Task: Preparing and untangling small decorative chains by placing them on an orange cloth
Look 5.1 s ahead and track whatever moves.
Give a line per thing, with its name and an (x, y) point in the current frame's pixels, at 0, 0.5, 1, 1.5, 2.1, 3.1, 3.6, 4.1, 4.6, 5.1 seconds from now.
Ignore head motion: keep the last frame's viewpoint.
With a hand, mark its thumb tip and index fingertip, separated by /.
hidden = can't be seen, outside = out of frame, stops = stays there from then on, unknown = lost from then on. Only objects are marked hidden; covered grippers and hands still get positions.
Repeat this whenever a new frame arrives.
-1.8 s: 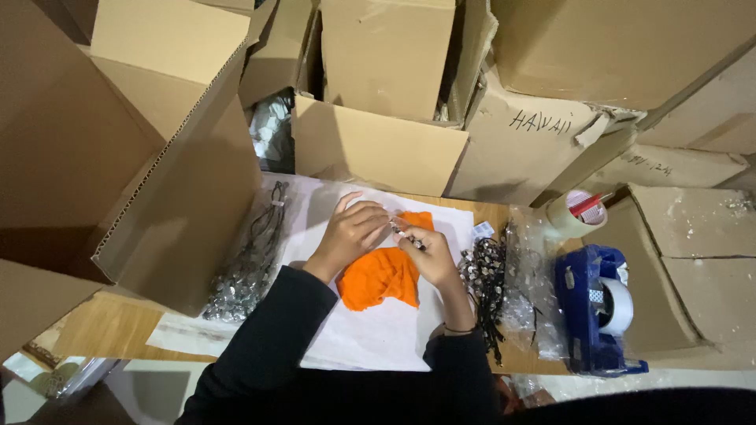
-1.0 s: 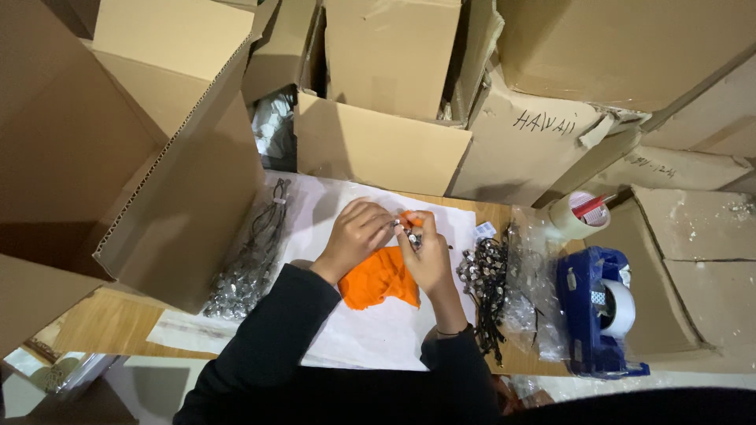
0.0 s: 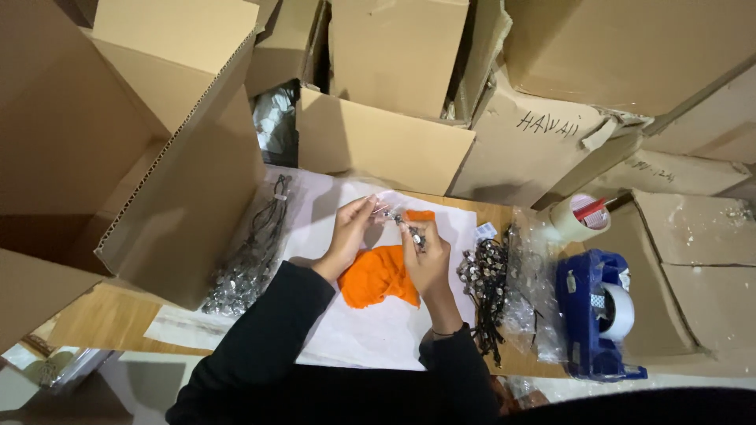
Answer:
beaded necklace with black cord: (413, 234) (397, 236) (394, 235) (392, 238) (390, 241) (425, 205) (450, 171) (431, 202) (408, 198) (417, 199)
small clear plastic bag: (385, 210) (379, 216) (382, 216) (377, 214) (371, 219) (392, 206) (366, 182) (393, 218) (384, 216) (386, 222)
left hand: (374, 198)/(384, 199) (370, 196)/(374, 198) (385, 207)/(374, 190) (382, 206)/(366, 194) (372, 202)/(369, 195) (367, 198)/(367, 197) (353, 205)/(304, 178) (409, 251)/(386, 204) (390, 224)/(392, 218) (397, 232)/(391, 213)
right hand: (406, 229)/(408, 228) (390, 234)/(399, 234) (391, 232)/(400, 234) (382, 234)/(393, 232) (376, 234)/(382, 232) (427, 203)/(424, 198) (431, 173)/(441, 165) (416, 206)/(416, 195) (410, 188)/(410, 187) (409, 194)/(409, 194)

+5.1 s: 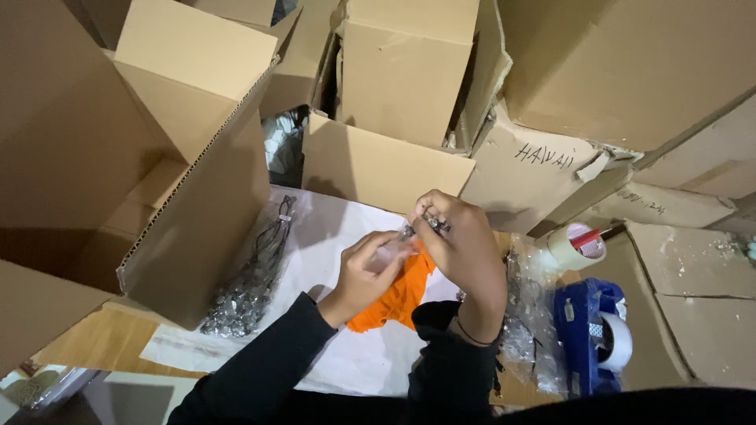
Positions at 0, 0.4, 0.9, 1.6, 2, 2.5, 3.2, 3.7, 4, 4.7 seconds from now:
beaded necklace with black cord: (425, 223) (424, 223) (419, 226) (411, 232) (396, 233) (383, 231) (378, 233) (401, 229) (437, 238) (409, 235)
small clear plastic bag: (393, 244) (393, 242) (387, 248) (390, 238) (387, 239) (378, 235) (376, 234) (387, 231) (417, 241) (394, 239)
left hand: (403, 254)/(398, 235) (394, 250)/(401, 233) (408, 251)/(399, 241) (380, 239)/(389, 225) (378, 243)/(388, 222) (366, 243)/(380, 223) (367, 238)/(373, 226) (401, 255)/(381, 218) (409, 260)/(408, 248) (407, 257)/(394, 228)
right hand: (417, 219)/(418, 218) (426, 211)/(430, 215) (408, 222)/(411, 220) (411, 232)/(416, 221) (412, 233)/(404, 223) (395, 237)/(384, 228) (391, 231)/(391, 220) (415, 236)/(417, 227) (460, 239)/(459, 232) (424, 238)/(431, 231)

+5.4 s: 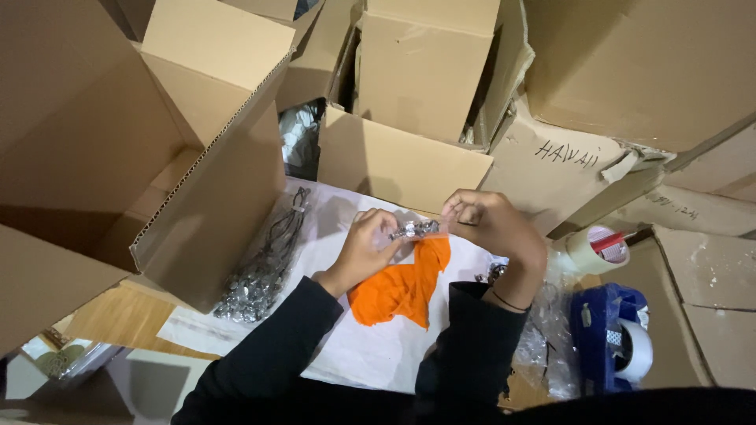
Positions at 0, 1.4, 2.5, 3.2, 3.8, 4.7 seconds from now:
beaded necklace with black cord: (416, 229) (408, 221) (391, 196) (403, 205) (413, 183) (407, 218)
small clear plastic bag: (413, 229) (408, 221) (395, 190) (406, 201) (408, 190) (412, 205)
left hand: (402, 241)/(397, 229) (399, 234)/(395, 225) (393, 218)/(390, 218) (403, 231)/(400, 228) (407, 235)/(375, 196) (410, 244)/(382, 203)
right hand: (449, 227)/(448, 217) (446, 199)/(439, 195) (418, 183)/(417, 152) (432, 188)/(424, 184) (429, 178)/(424, 178) (440, 174)/(442, 175)

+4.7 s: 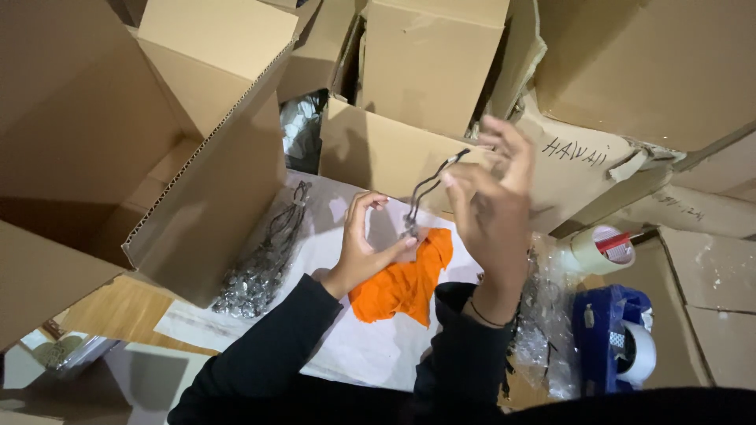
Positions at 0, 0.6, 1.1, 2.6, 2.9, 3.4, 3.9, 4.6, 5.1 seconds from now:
beaded necklace with black cord: (412, 217) (407, 218) (407, 218) (390, 222) (390, 221) (388, 219) (386, 224) (363, 222) (351, 230)
small clear plastic bag: (418, 204) (418, 200) (421, 201) (413, 197) (411, 196) (400, 205) (392, 211) (358, 213) (346, 222)
left hand: (414, 243)/(386, 200) (411, 243)/(385, 202) (368, 231)/(382, 200) (403, 226)/(397, 218) (400, 223)/(395, 216) (398, 226)/(396, 220) (390, 231)/(392, 214) (341, 194)/(350, 194) (311, 182)/(323, 180)
right hand: (450, 174)/(451, 175) (457, 163)/(456, 168) (465, 170)/(468, 176) (450, 155)/(470, 139) (441, 166)/(470, 133) (426, 196)/(419, 181) (406, 203)/(403, 184) (358, 244)/(372, 235) (354, 247)/(353, 238)

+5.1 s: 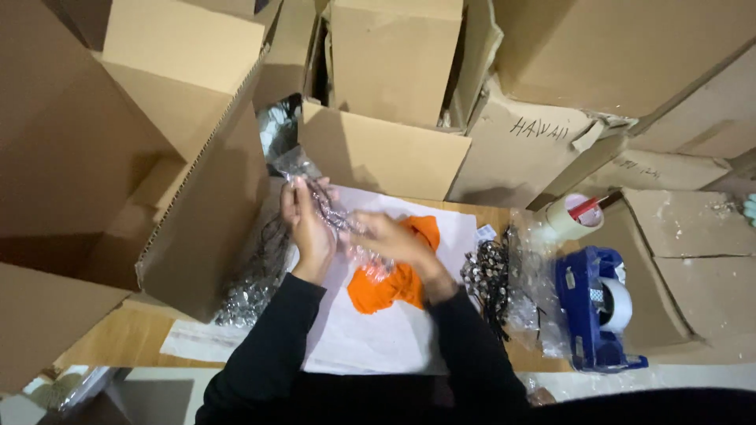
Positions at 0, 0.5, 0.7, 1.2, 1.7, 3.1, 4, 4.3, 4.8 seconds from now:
beaded necklace with black cord: (340, 224) (368, 244) (376, 250) (382, 260) (379, 260) (375, 266) (381, 266) (391, 269) (400, 282)
small clear plastic bag: (334, 217) (366, 238) (377, 245) (383, 254) (380, 255) (374, 256) (381, 259) (390, 264) (397, 269)
left hand: (297, 182)/(307, 179) (352, 203)/(358, 204) (366, 212)/(368, 204) (390, 227)/(380, 212) (392, 224)/(385, 219) (360, 195)/(362, 182) (373, 212)/(370, 188) (382, 218)/(388, 208) (385, 217)/(393, 209)
right hand: (345, 240)/(342, 232) (366, 273)/(365, 269) (374, 277)/(367, 275) (378, 281)/(368, 281) (374, 279)/(367, 288) (377, 280)/(371, 291) (383, 281)/(374, 288) (390, 297)/(389, 280) (559, 319)/(566, 314)

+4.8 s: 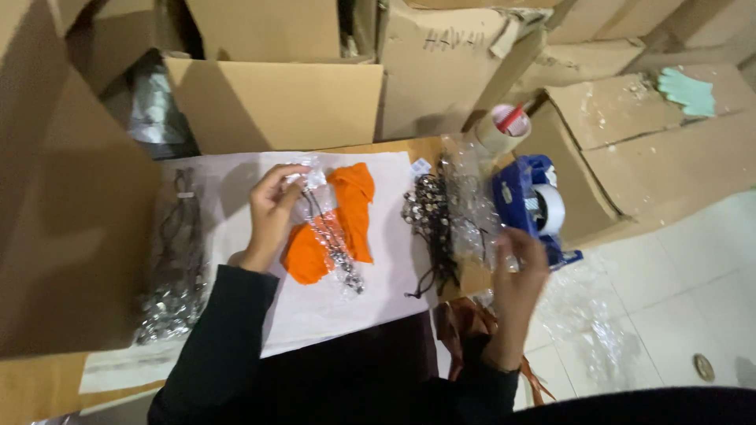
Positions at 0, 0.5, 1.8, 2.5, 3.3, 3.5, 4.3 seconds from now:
right hand: (501, 238)/(507, 232) (574, 238)/(563, 247) (581, 262)/(590, 253) (573, 262)/(572, 267) (584, 263)/(578, 274) stops

